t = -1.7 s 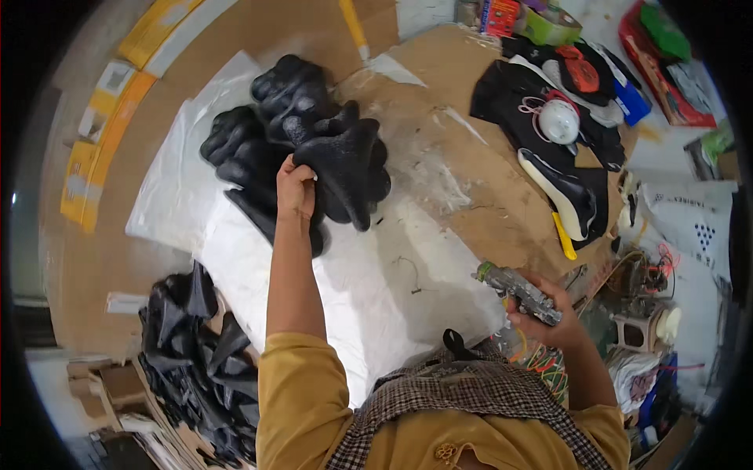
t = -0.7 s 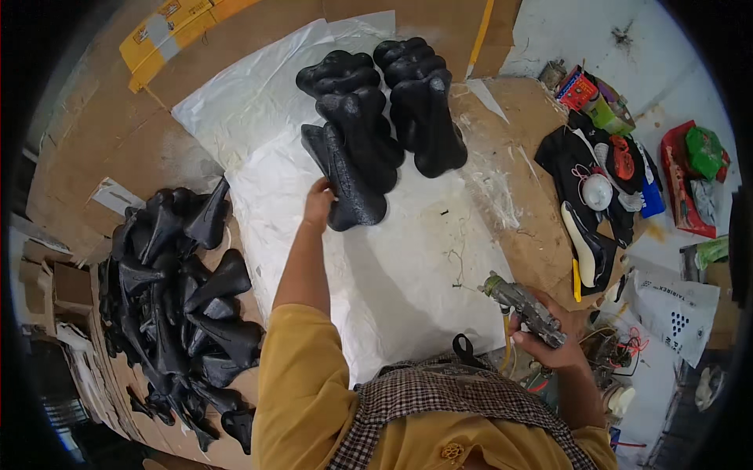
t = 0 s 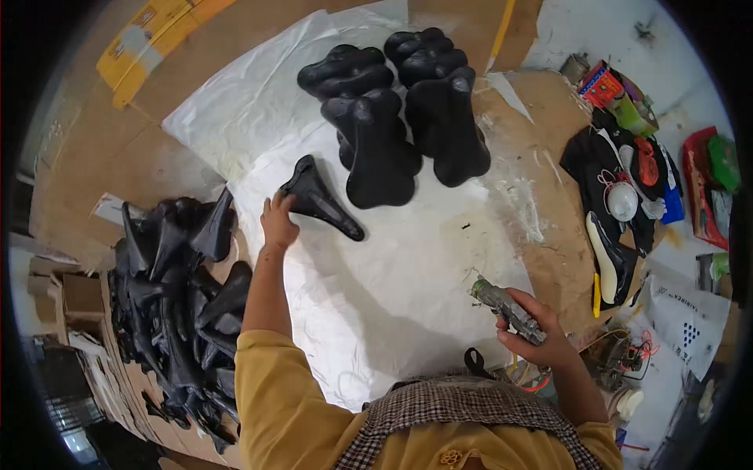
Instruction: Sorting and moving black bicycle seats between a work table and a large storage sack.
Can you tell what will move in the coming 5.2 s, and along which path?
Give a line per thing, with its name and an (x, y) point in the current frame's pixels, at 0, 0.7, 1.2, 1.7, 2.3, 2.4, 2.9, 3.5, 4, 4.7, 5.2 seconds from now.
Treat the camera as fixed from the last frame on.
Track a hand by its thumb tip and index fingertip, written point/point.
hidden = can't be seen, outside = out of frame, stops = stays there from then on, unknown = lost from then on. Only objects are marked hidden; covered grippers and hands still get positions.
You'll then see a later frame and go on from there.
metal spray gun with green collar: (509, 309) (546, 335) (578, 319) (593, 315) (582, 313) (578, 316) (574, 316) (623, 301) (580, 302) (593, 298) (567, 312)
black bicycle seat: (318, 197) (354, 221) (329, 234) (377, 156) (464, 141) (466, 141) (170, 212) hidden hidden hidden hidden
black bicycle seat: hidden hidden hidden hidden (363, 128) (363, 128) (363, 128) (362, 130) (444, 123) (470, 144) (421, 171)
left hand: (287, 220)/(287, 196) (330, 244)/(333, 224) (306, 253)/(311, 241) (355, 175)/(355, 162) (450, 158)/(451, 129) (462, 160)/(461, 133) (186, 244)/(171, 242) (326, 134)/(318, 114) (412, 116)/(407, 102) (428, 131)/(429, 110) (347, 159)/(340, 138)
right hand: (504, 337)/(505, 292) (542, 364)/(542, 315) (562, 348)/(575, 297) (580, 336)/(594, 297) (571, 332)/(578, 301) (568, 337)/(574, 304) (562, 342)/(570, 297) (604, 324)/(621, 281) (574, 321)/(578, 287) (584, 315)/(590, 284) (558, 336)/(565, 298)

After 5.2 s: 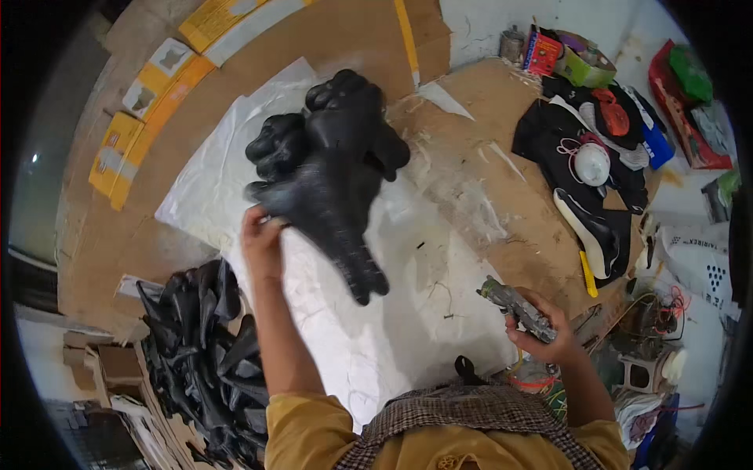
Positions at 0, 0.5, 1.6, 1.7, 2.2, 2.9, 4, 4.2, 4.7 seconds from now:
metal spray gun with green collar: (518, 309) (466, 323) (494, 326) (504, 342) (527, 380) (517, 334) (451, 335) (456, 343) (503, 361)
black bicycle seat: hidden (262, 315) (262, 315) (262, 315) (262, 315) (262, 315) (284, 309) (294, 318) (270, 277)
black bicycle seat: hidden hidden (345, 271) (382, 291) (319, 268) (299, 272) (284, 178) stops
left hand: (273, 225)/(263, 210) (199, 351)/(203, 349) (333, 294)/(338, 292) (345, 294)/(345, 289) (292, 269)/(285, 256) (273, 273)/(267, 260) (273, 300)/(267, 286) (287, 305)/(282, 294) (263, 271)/(258, 263)
right hand: (512, 337)/(513, 295) (465, 349)/(457, 307) (492, 355)/(490, 309) (499, 369)/(497, 322) (520, 410)/(517, 365) (503, 369)/(502, 311) (454, 367)/(443, 322) (457, 373)/(447, 327) (498, 393)/(486, 343)

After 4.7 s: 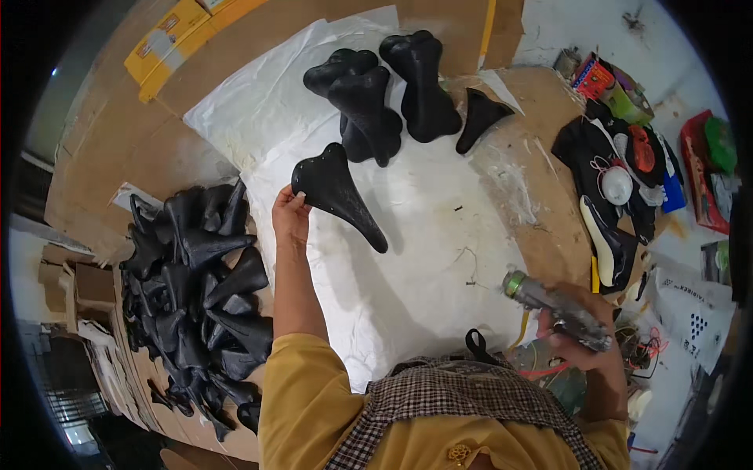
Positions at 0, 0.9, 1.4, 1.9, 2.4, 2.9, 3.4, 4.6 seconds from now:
metal spray gun with green collar: (558, 310) (537, 272) (532, 267) (554, 254) (546, 247) (584, 257) (585, 259) (576, 236)
black bicycle seat: (333, 190) (389, 85) (428, 114) (398, 49) hidden hidden hidden hidden
black bicycle seat: (480, 115) (480, 115) (480, 115) (480, 115) (490, 106) (418, 96) (373, 139) (423, 82)
left hand: (299, 196)/(295, 187) (336, 116)/(333, 105) (378, 121)/(372, 111) (255, 116)/(254, 108) (485, 117)/(482, 105) (404, 104)/(401, 91) (363, 153)/(361, 139) (416, 107)/(407, 90)
right hand: (548, 342)/(545, 291) (531, 295)/(534, 255) (527, 289)/(527, 253) (549, 275)/(553, 239) (543, 268)/(545, 235) (581, 276)/(577, 241) (580, 281)/(585, 238) (571, 253)/(573, 225)

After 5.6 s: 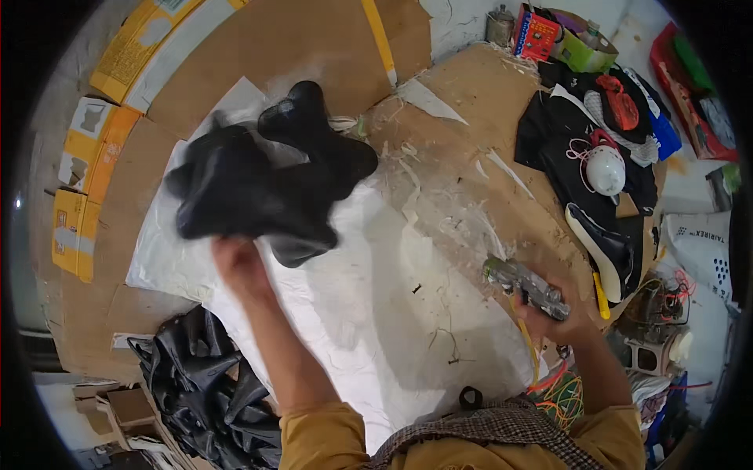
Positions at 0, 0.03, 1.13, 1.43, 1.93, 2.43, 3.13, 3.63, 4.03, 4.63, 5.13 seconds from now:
metal spray gun with green collar: (528, 287) (528, 287) (551, 234) (508, 286) (493, 363) (482, 372) (470, 356) (455, 352) (470, 361) (482, 399) (484, 356)
black bicycle seat: (235, 194) (194, 223) hidden hidden hidden hidden hidden hidden hidden hidden hidden
black bicycle seat: (339, 155) (339, 155) (242, 183) (318, 150) (99, 354) hidden hidden hidden hidden hidden hidden
black bicycle seat: (292, 115) (292, 115) (292, 115) (292, 115) (129, 341) hidden hidden hidden hidden hidden hidden
black bicycle seat: hidden hidden hidden hidden (259, 252) (233, 268) (239, 374) hidden hidden hidden hidden
black bicycle seat: hidden hidden hidden hidden hidden hidden (242, 318) (242, 318) (256, 319) (261, 340) (254, 244)
left hand: (236, 243)/(223, 218) (201, 271)/(186, 248) (227, 212)/(219, 182) (306, 159)/(298, 151) (134, 363)/(134, 340) (266, 246)/(254, 228) (252, 363)/(251, 345) (263, 346)/(269, 342) (295, 295)/(297, 289) (288, 332)/(285, 311) (270, 254)/(269, 242)
right hand: (520, 316)/(519, 273) (522, 313)/(521, 270) (536, 279)/(533, 217) (504, 314)/(501, 271) (489, 390)/(478, 345) (477, 403)/(469, 354) (470, 390)/(461, 335) (452, 383)/(442, 332) (465, 389)/(455, 342) (477, 428)/(463, 374) (484, 394)/(475, 337)

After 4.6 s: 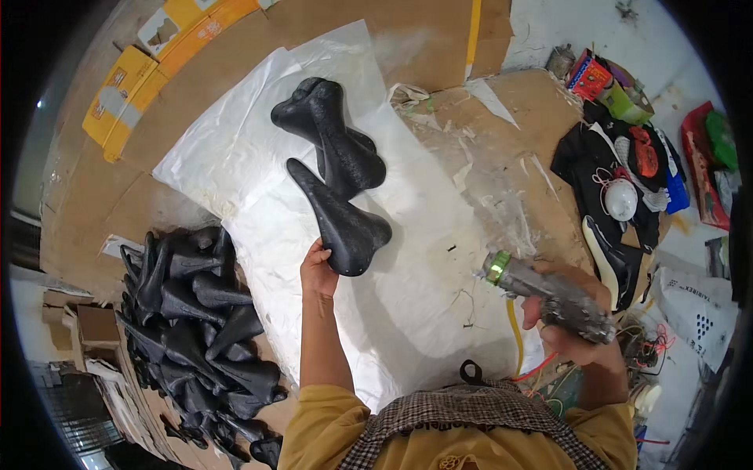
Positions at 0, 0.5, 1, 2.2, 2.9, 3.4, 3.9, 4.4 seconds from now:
metal spray gun with green collar: (549, 296) (537, 284) (534, 254) (532, 237) (489, 221) (498, 225) (494, 252) (494, 253)
black bicycle seat: (345, 223) (345, 152) (291, 203) hidden hidden hidden hidden hidden
black bicycle seat: hidden hidden hidden (334, 145) (326, 161) (293, 171) (268, 180) hidden
black bicycle seat: hidden hidden hidden (302, 108) (302, 108) (302, 108) (255, 133) hidden
left hand: (328, 254)/(331, 235) (331, 180)/(332, 170) (287, 241)/(285, 217) (209, 258)/(214, 249) (339, 189)/(336, 179) (279, 198)/(281, 174) (294, 183)/(288, 178) (237, 418)/(240, 414)
right hand: (540, 329)/(538, 271) (531, 319)/(531, 266) (523, 285)/(526, 235) (521, 274)/(522, 219) (483, 248)/(484, 205) (495, 246)/(496, 206) (487, 274)/(487, 240) (498, 268)/(495, 235)

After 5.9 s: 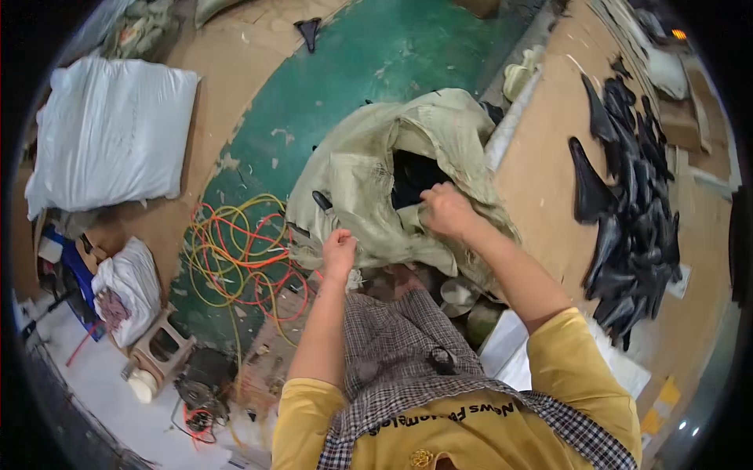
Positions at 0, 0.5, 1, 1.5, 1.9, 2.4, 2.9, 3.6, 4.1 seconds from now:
green woven sack: (394, 188) (392, 173) (373, 175) (361, 176) (335, 189) (338, 186) (340, 194) (342, 196) (425, 181)
black bicycle seat: hidden hidden hidden hidden hidden hidden hidden (366, 253) (483, 236)
left hand: (353, 237)/(349, 233) (355, 239)/(349, 231) (277, 206)/(265, 184) (258, 236)/(263, 228) (203, 278)/(202, 267) (329, 246)/(326, 235) (326, 249)/(315, 243) (296, 267)/(295, 263) (278, 263)/(285, 262)
right hand: (431, 214)/(427, 196) (458, 134)/(446, 111) (461, 188)/(456, 181) (461, 203)/(465, 203) (368, 239)/(362, 215) (357, 231)/(356, 224) (360, 249)/(363, 244) (370, 263)/(371, 244) (467, 243)/(478, 229)

